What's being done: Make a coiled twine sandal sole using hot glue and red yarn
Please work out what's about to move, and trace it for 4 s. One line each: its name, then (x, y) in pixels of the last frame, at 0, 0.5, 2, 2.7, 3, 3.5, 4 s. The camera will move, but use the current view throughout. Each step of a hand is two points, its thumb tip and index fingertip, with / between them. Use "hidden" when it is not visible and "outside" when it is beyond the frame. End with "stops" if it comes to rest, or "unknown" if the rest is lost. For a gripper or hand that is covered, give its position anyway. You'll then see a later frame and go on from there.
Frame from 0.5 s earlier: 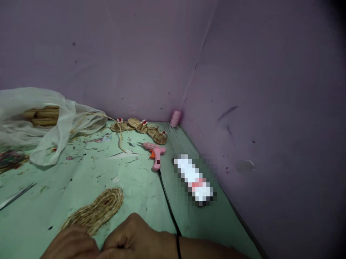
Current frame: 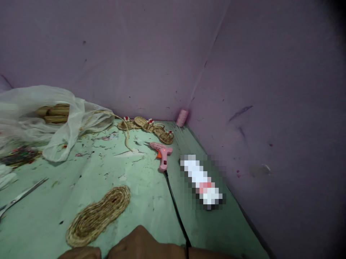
coiled twine sandal sole: (99, 215) (99, 215) (93, 245) (85, 251) (88, 248) (83, 249) outside

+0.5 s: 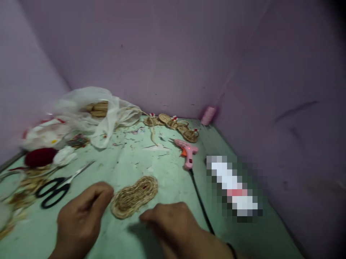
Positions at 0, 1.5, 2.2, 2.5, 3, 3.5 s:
coiled twine sandal sole: (135, 197) (132, 219) (128, 222) (130, 221) (127, 220) (122, 239)
left hand: (111, 193)/(111, 202) (138, 252)/(145, 192) (124, 217)/(121, 229) (125, 215)/(119, 230) (127, 211)/(122, 226) (122, 204)/(105, 232)
right hand: (150, 230)/(138, 223) (134, 238)/(144, 185) (152, 223)/(140, 228) (154, 212)/(151, 213) (152, 215)/(144, 223) (153, 207)/(156, 213)

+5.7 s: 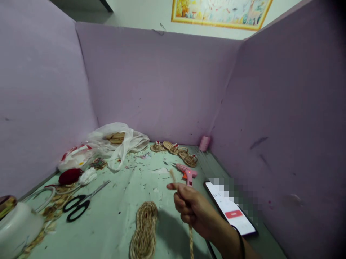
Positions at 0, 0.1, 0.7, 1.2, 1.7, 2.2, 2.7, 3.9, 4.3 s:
braided twine strand: (188, 219) (185, 226) (176, 246) (181, 253) (178, 254) (178, 253) (180, 254) (151, 231) (156, 232)
right hand: (178, 184)/(171, 189) (169, 199)/(164, 207) (153, 223)/(150, 236) (155, 218)/(154, 223) (152, 227)/(153, 226) (153, 226)/(151, 231) (152, 228)/(155, 225) (156, 236)/(150, 242) (155, 240)/(157, 256)

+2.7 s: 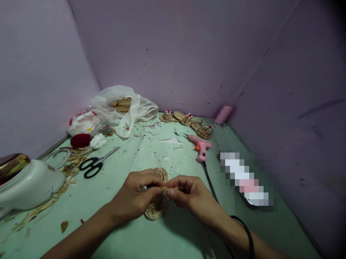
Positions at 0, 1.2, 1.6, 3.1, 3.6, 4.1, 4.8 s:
braided twine strand: (196, 219) (163, 195) (168, 196) hidden (180, 182) (181, 225) (189, 212)
red yarn ball: (81, 141) (81, 141) (81, 141) hidden (121, 144) (121, 130) (108, 151)
left hand: (164, 188)/(167, 193) (160, 196)/(160, 204) (160, 205)/(160, 205) (91, 135)/(84, 136) (117, 136)/(125, 135) (116, 125)/(132, 124) (140, 158)/(145, 153)
right hand: (164, 193)/(167, 190) (169, 201)/(163, 204) (168, 203)/(169, 215) unknown

